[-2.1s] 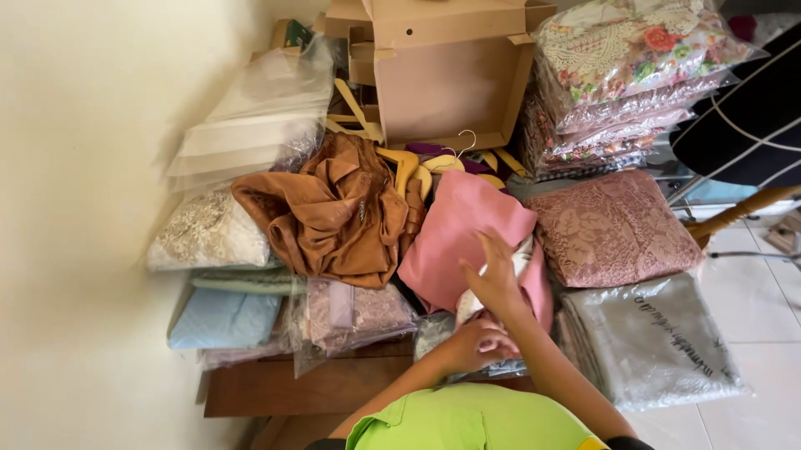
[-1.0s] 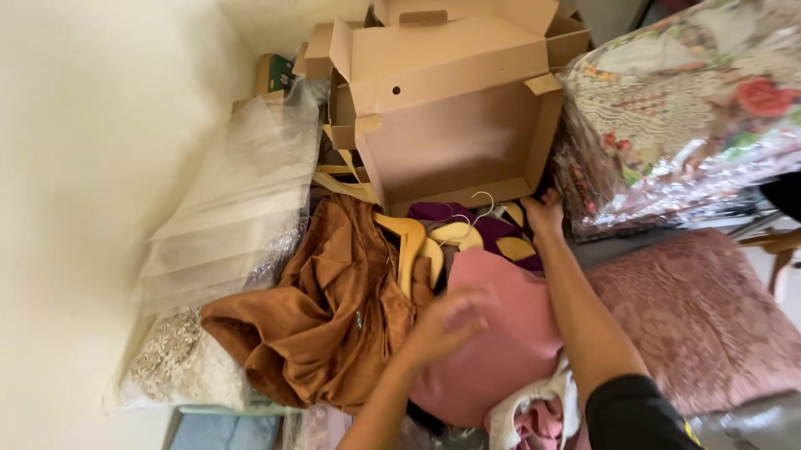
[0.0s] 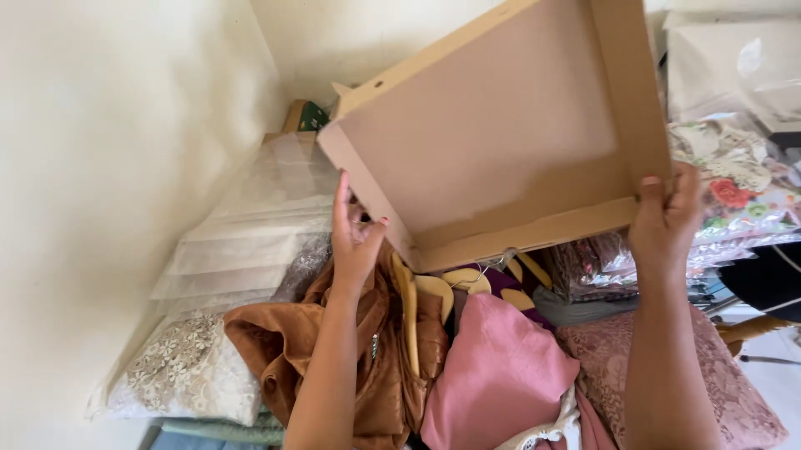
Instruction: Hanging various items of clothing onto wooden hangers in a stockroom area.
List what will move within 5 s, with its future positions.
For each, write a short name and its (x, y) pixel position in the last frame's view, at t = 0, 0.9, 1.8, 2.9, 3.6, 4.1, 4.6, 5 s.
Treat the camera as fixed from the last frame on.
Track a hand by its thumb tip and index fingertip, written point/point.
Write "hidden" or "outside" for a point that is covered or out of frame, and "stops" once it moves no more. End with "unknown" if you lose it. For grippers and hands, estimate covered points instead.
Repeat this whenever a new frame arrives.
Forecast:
open shallow cardboard box: (494, 135) (540, 89) (473, 97) (463, 100) stops
wooden hanger: (534, 269) (534, 269) (534, 269) (517, 241) (533, 242) (534, 214) (555, 230) (545, 280)
left hand: (387, 221)/(343, 172) (440, 311)/(438, 281) (442, 321)/(445, 286) (442, 320)/(444, 289) (441, 323)/(444, 290) (441, 324)/(444, 291) (437, 323)/(441, 290) (481, 351)/(446, 291)
right hand: (645, 180)/(647, 176) (669, 146)/(669, 137) (573, 135)/(564, 141) (511, 243)/(507, 245) (531, 294)/(534, 295) (547, 244)/(556, 248) (590, 270)/(604, 276) (636, 350)/(647, 332)

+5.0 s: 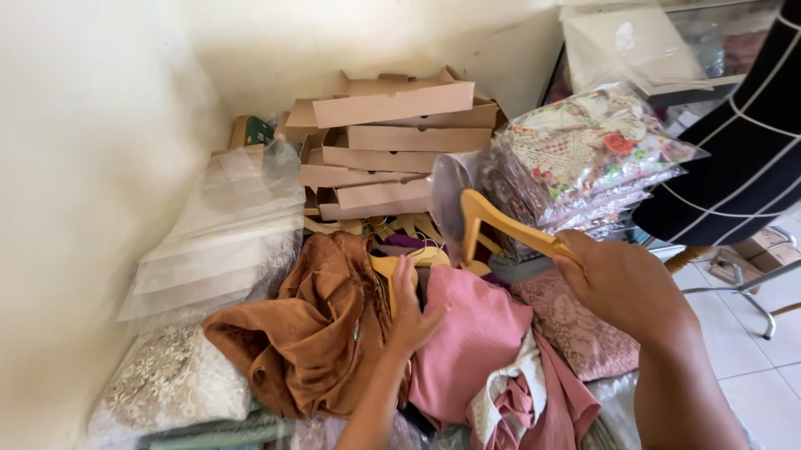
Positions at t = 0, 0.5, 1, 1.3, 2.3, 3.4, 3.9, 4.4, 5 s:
wooden hanger: (478, 210) (602, 246) (672, 351) (645, 342) (691, 342) (686, 354) stops
pink dress with white lace: (491, 363) (491, 363) (491, 363) (500, 350) (529, 366) (526, 379) (536, 397) (534, 394) (531, 389)
left hand: (450, 303)/(411, 257) (484, 331)/(470, 289) (519, 390)/(501, 348) (524, 356)/(518, 342) (592, 357)/(602, 350) (576, 389)/(597, 382) (589, 397)/(605, 392) (569, 388)/(590, 383) (598, 397)/(613, 387)
right hand: (560, 258)/(567, 245) (653, 397)/(648, 362) (628, 387)/(625, 378) (618, 377)/(615, 375) (644, 353)/(638, 328) (576, 362)/(571, 363) (566, 366)/(561, 360) (569, 363)/(568, 369) (552, 340)/(548, 333)

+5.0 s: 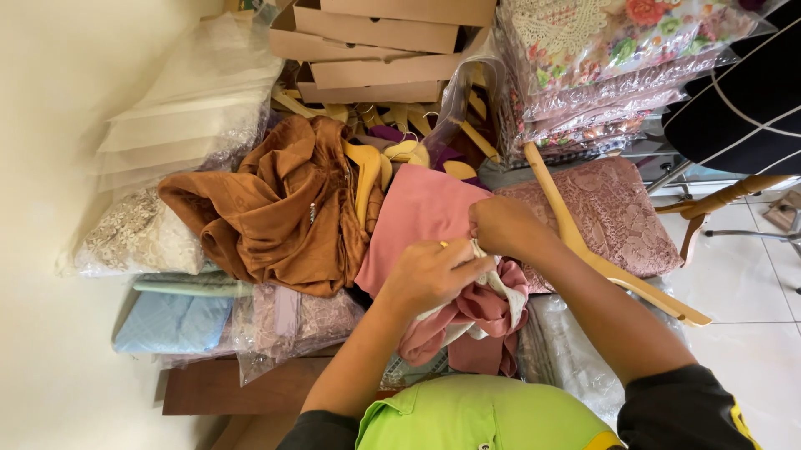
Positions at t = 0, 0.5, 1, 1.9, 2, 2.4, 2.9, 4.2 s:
wooden hanger: (576, 244) (576, 244) (576, 244) (609, 264) (651, 245) (637, 263) (648, 206) (534, 176)
pink dress with white lace: (451, 278) (434, 269) (447, 226) (456, 241) (458, 242) (455, 241) (502, 191) (490, 242)
left hand: (475, 272)/(489, 263) (398, 209)/(399, 200) (420, 259)/(421, 251) (481, 179)/(503, 173) (469, 172)/(492, 159) (455, 147)/(481, 125) (538, 223)/(534, 175) (439, 222)/(424, 162)
right hand: (480, 235)/(479, 229) (475, 247)/(473, 221) (511, 128)/(503, 116) (596, 271)/(597, 258) (628, 268)/(630, 261) (610, 287)/(604, 278) (601, 222)/(589, 235) (523, 205)/(520, 186)

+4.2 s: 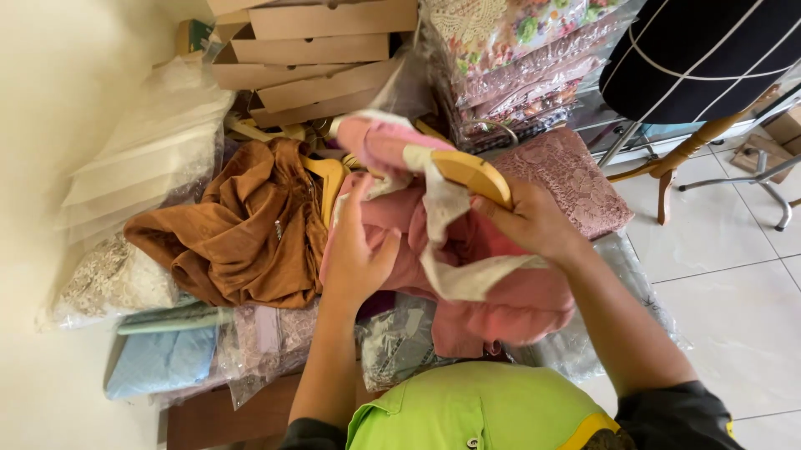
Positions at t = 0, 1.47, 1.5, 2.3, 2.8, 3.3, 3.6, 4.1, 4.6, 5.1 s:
wooden hanger: (476, 175) (513, 196) (509, 196) (608, 170) (593, 188) stops
pink dress with white lace: (451, 244) (481, 257) (482, 257) (478, 229) (478, 232) (473, 234) (476, 234) (476, 234) (479, 239) (485, 252)
left hand: (398, 232)/(371, 177) (448, 196)/(479, 163) (445, 194)/(476, 163) (514, 259)/(495, 228) (488, 255)/(480, 224) (459, 268)/(457, 209) (457, 268)/(456, 206) (479, 269)/(475, 251) (472, 277)/(471, 266) (468, 264)/(474, 249)
right hand: (477, 203)/(473, 185) (637, 228)/(629, 227) (637, 226)/(628, 228) (602, 257)/(597, 254) (544, 247)/(546, 240) (476, 269)/(473, 253) (478, 271)/(467, 257) (492, 258)/(492, 256) (565, 226)/(571, 220) (584, 266)/(605, 260)

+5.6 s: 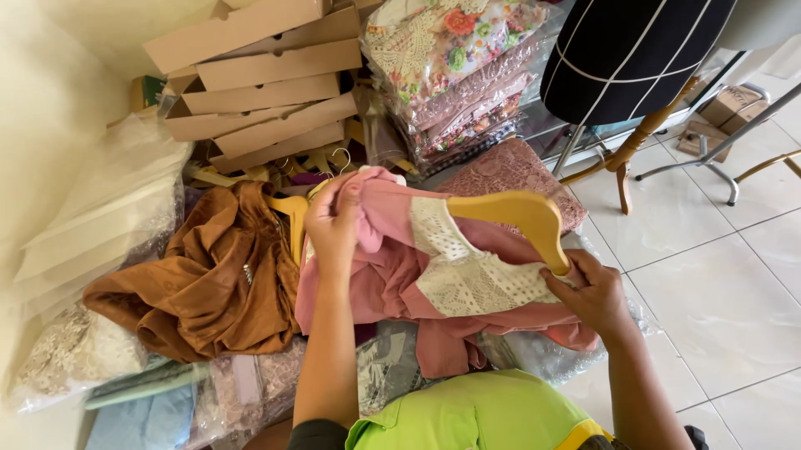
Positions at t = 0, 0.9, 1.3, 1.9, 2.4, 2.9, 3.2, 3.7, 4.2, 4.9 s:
wooden hanger: (531, 212) (481, 173) (525, 127) (475, 145) (329, 227) (465, 182) (452, 167) (397, 189) stops
pink dress with white lace: (438, 275) (442, 267) (446, 238) (413, 253) (374, 232) (442, 179) (440, 153) (380, 185) (397, 181) (388, 181)
brown satin garment on hanger: (206, 278) (206, 278) (206, 278) (192, 281) (249, 300) (329, 278) (328, 291) (325, 304) (332, 284) (337, 288)
black and mauve garments on hangers: hidden hidden hidden hidden (154, 224) (154, 224) (154, 224) (154, 224) (178, 209) (148, 210)
left hand: (356, 186)/(354, 175) (460, 297)/(440, 289) (339, 224)/(337, 212) (254, 228)/(264, 233) (372, 282)/(377, 266) (316, 226)/(284, 181) (366, 264)/(371, 266) (327, 204)/(321, 193) (350, 196)/(331, 178) (301, 189)/(278, 172)
right hand: (545, 275)/(557, 255) (525, 239)/(535, 220) (551, 208)/(567, 194) (496, 234)/(513, 218) (368, 315)/(391, 276) (500, 294)/(513, 255) (491, 272)/(506, 232) (445, 278)/(452, 234) stops

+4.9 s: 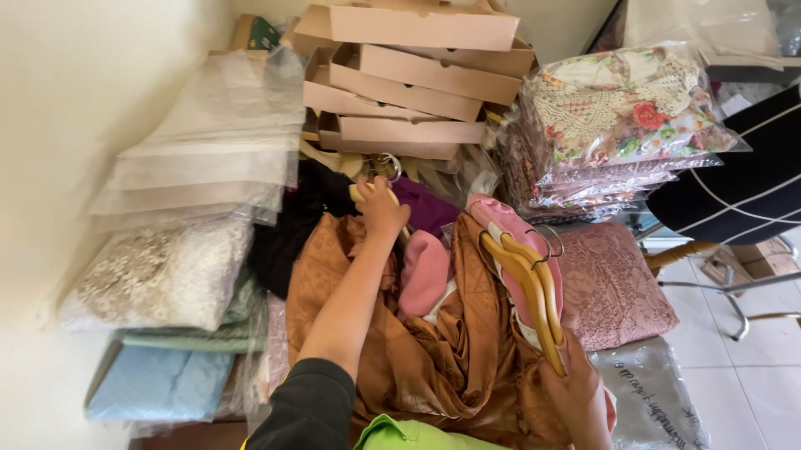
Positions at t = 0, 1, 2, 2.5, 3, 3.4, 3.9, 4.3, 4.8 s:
wooden hanger: (541, 265) (562, 239) (508, 316) (527, 340) (546, 356) (566, 304) (552, 331) (542, 340) (543, 313)
pink dress with white lace: (511, 244) (512, 180) (526, 335) (527, 340) (549, 275) (559, 228) (563, 242) (554, 270) (557, 271)
brown satin garment on hanger: (432, 337) (447, 407) (331, 411) (308, 399) (328, 379) (355, 334) (362, 344) (303, 353) (347, 393)
black and mauve garments on hangers: (319, 212) outside outside outside (379, 363) (422, 267) (413, 284) (401, 308) (412, 321)
clear plastic bag: (200, 169) (232, 178) (400, 220) (400, 220) (383, 208) (202, 151) (216, 210) stops
left hand: (404, 211)/(387, 184) (395, 253)/(399, 267) (541, 291)/(550, 281) (498, 277)/(499, 252) (334, 194)/(322, 165) (145, 185)/(117, 163) (395, 234)/(388, 203) (434, 258)/(421, 226) (469, 310)/(472, 321)
right hand: (548, 362)/(564, 325) (570, 332)/(594, 297) (488, 362)/(526, 332) (539, 309)/(529, 308) (555, 315)/(549, 316) (573, 277)/(569, 281) (563, 301)/(554, 303) (527, 331)/(524, 330) (508, 297)/(510, 293)

